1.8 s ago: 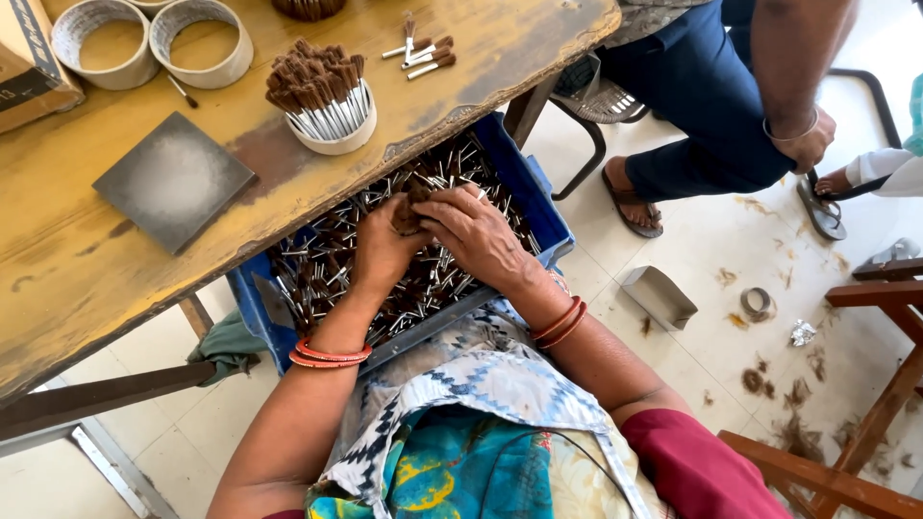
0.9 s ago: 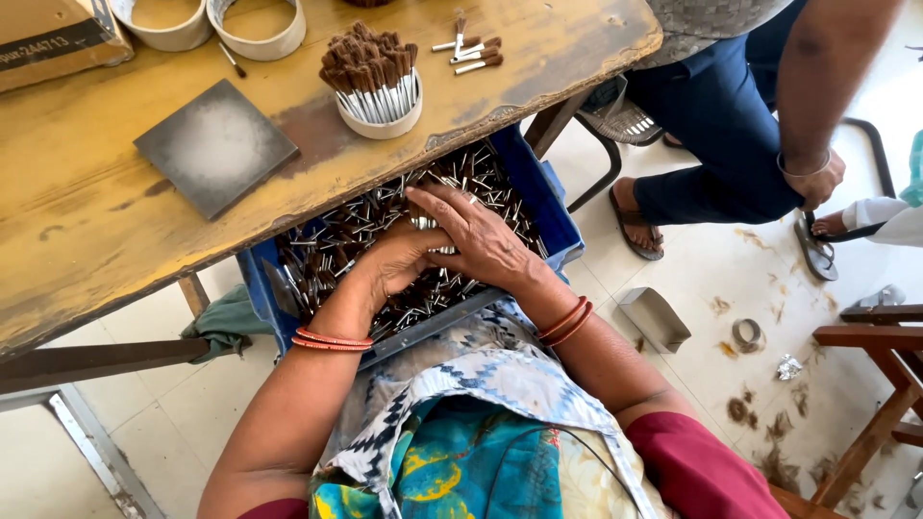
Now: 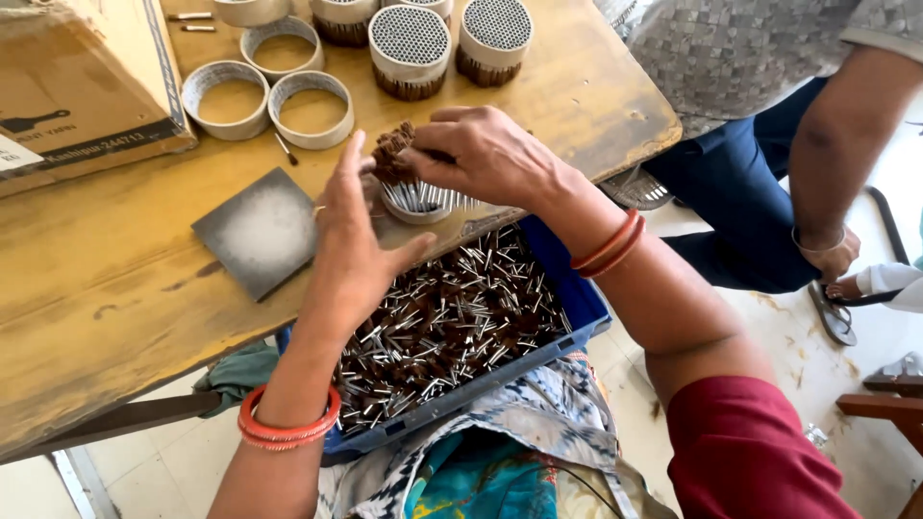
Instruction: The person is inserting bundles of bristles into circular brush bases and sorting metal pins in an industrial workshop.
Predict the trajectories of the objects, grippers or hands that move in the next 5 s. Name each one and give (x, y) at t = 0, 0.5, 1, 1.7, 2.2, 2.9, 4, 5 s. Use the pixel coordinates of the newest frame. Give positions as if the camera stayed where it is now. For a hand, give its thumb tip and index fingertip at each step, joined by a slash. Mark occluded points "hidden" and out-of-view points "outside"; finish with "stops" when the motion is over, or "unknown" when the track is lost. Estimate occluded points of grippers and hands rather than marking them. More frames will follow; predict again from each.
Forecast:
bunch of brown brush heads with metal ferrules: (399, 156) (389, 175) hidden hidden hidden hidden hidden hidden
bunch of brown brush heads with metal ferrules: hidden hidden hidden hidden (466, 284) (448, 276) (433, 270) (433, 306)
left hand: (432, 240)/(355, 143) (423, 216)/(327, 102) (423, 260)/(390, 213) (454, 292)/(445, 223) (466, 315)/(455, 274) (457, 301)/(449, 282) (429, 269)/(440, 275) (435, 298)/(434, 290)
right hand: (415, 153)/(432, 152) (392, 193)/(386, 182) unknown

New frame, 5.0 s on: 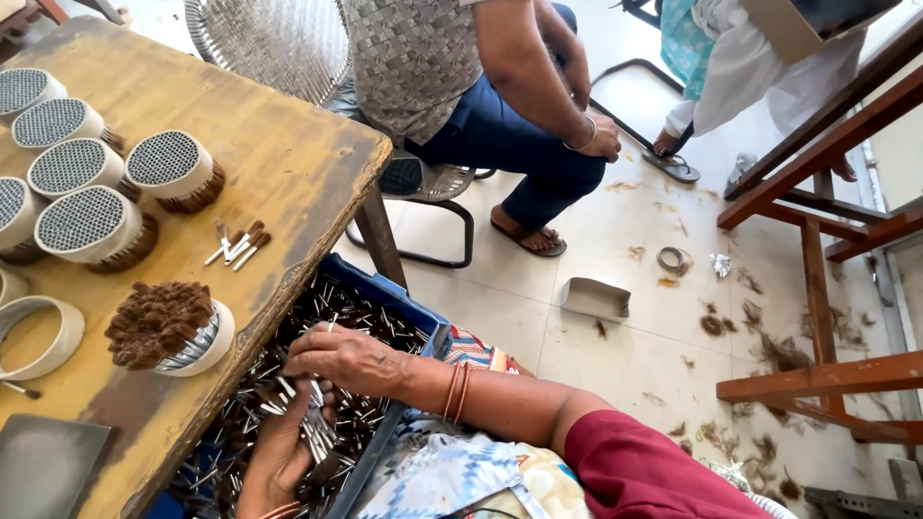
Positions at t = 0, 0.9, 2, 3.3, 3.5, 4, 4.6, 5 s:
bunch of brown brush heads with metal ferrules: (300, 399) (300, 399) (282, 399) (278, 374) (274, 382) (288, 371) (268, 370) (280, 370)
left hand: (308, 386)/(311, 376) (301, 376)/(306, 377) (270, 371)/(279, 365) (287, 352)/(300, 343) (293, 359)/(297, 342) (318, 370)/(316, 351) (294, 353)/(303, 343) (302, 362)/(310, 349)
right hand: (311, 387)/(286, 380) (313, 380)/(283, 376) (310, 392)/(276, 394) (296, 365)/(279, 358) (284, 424)/(242, 376) (280, 390)/(252, 366) (283, 378)/(260, 369) (307, 399)/(267, 395)

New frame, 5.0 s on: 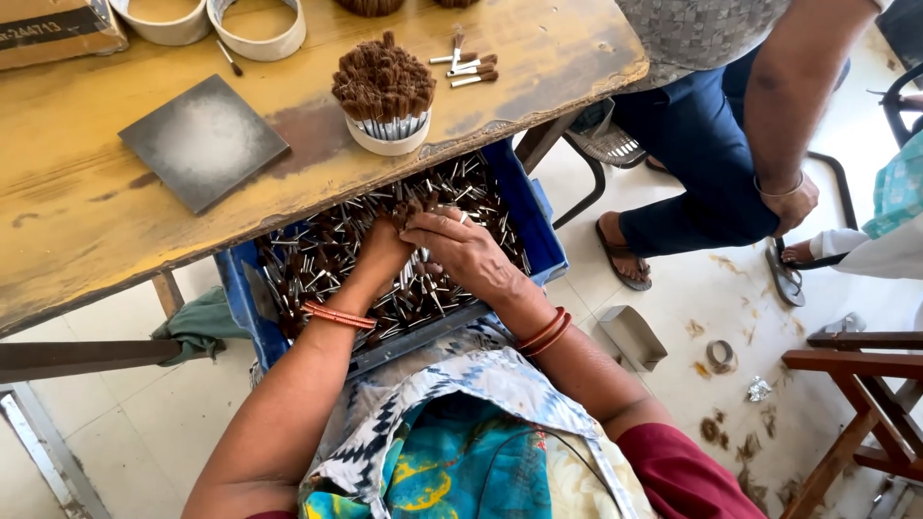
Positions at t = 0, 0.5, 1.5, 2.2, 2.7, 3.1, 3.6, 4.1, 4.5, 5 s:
left hand: (422, 226)/(433, 221) (406, 199)/(410, 195) (421, 228)/(422, 216) (446, 242)/(447, 223) (437, 229)/(442, 217) (435, 230)/(443, 220) (430, 211)/(441, 210) (432, 228)/(435, 215) (428, 225)/(432, 210) (436, 234)/(438, 218)
right hand: (426, 261)/(406, 235) (436, 252)/(399, 238) (422, 256)/(407, 236) (421, 272)/(405, 192) (430, 241)/(416, 224) (435, 257)/(419, 232) (460, 218)/(453, 204) (440, 233)/(431, 218) (409, 276)/(407, 202) (420, 258)/(422, 184)

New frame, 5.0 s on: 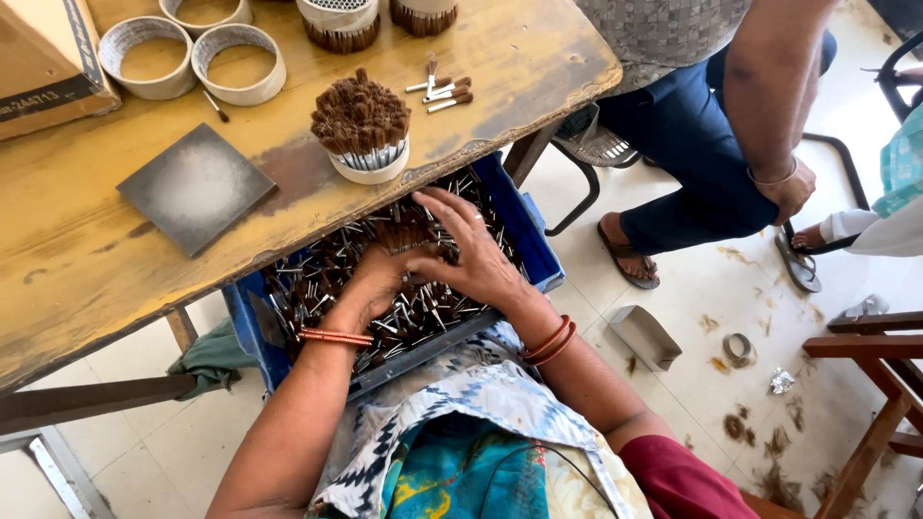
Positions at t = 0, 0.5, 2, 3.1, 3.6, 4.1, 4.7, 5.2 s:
bunch of brown brush heads with metal ferrules: (402, 235) (406, 234) (401, 253) (408, 239) (414, 231) (404, 223) (408, 246) (422, 238)
left hand: (431, 249)/(432, 232) (428, 240)/(432, 231) (403, 246)/(401, 237) (433, 248)/(426, 224) (444, 253)/(419, 200) (425, 246)/(417, 216) (441, 265)/(444, 242) (432, 257)/(417, 218)
right hand: (413, 275)/(408, 203) (447, 216)/(441, 215) (440, 259)/(432, 243) (457, 227)/(457, 214) (436, 249)/(431, 233) (432, 253)/(428, 239) (412, 294)/(392, 225) (416, 265)/(410, 221)

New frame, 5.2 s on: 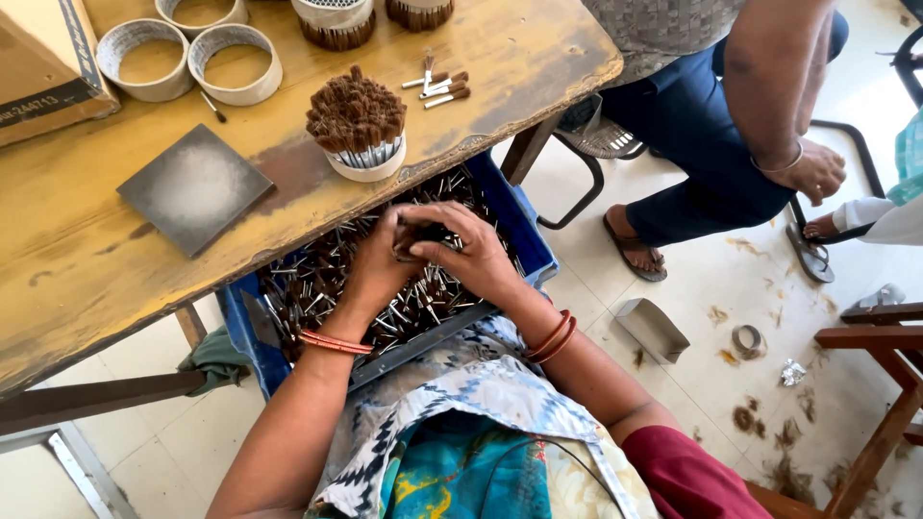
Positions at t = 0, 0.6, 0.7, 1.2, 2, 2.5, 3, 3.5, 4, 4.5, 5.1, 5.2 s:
bunch of brown brush heads with metal ferrules: (418, 236) (428, 242) (429, 245) (432, 251) (430, 248) (399, 237) (419, 239) (399, 161) (287, 118) (255, 136) (291, 175) (297, 181)
left hand: (429, 255)/(414, 216) (441, 265)/(427, 192) (442, 267)/(429, 193) (446, 270)/(430, 189) (437, 261)/(425, 193) (420, 234)/(419, 221) (446, 260)/(449, 230) (431, 199)/(403, 95) (302, 107)/(302, 103) (291, 114)/(302, 107) (351, 165)/(333, 144) (343, 159)/(337, 139)
right hand: (411, 263)/(405, 219) (426, 229)/(422, 220) (428, 223)/(425, 214) (434, 223)/(430, 217) (431, 230)/(429, 219) (419, 261)/(417, 224) (421, 284)/(398, 215) (424, 176)/(410, 139) (373, 143)/(367, 127) (367, 140)/(351, 116) (301, 239)/(239, 127) (320, 241)/(250, 140)

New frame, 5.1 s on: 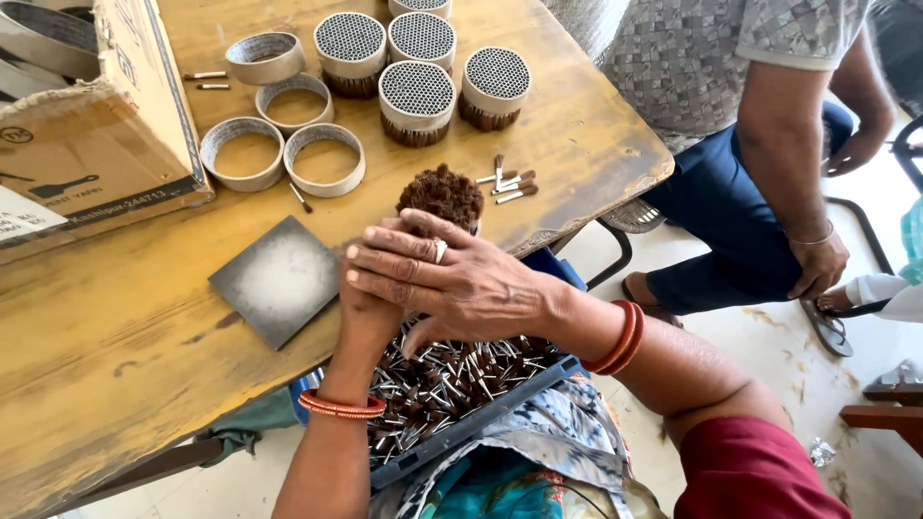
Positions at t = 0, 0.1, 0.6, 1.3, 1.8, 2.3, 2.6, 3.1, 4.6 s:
bunch of brown brush heads with metal ferrules: (374, 265) (379, 271) (408, 262) (369, 237) (341, 240) (349, 237) (367, 244) (380, 261) (474, 216)
left hand: (426, 254)/(412, 235) (422, 250)/(419, 232) (453, 280)/(418, 194) (397, 222)/(397, 223) (370, 221)/(379, 216) (385, 229)/(383, 226) (398, 238)/(401, 232) (415, 254)/(422, 242) (466, 254)/(390, 187)
right hand: (404, 342)/(367, 244) (419, 341)/(372, 253) (431, 271)/(410, 240) (450, 236)/(440, 225) (455, 227)/(452, 190) (483, 203)/(462, 188) (454, 233)/(440, 202) (420, 323)/(370, 223) (477, 227)/(465, 226)

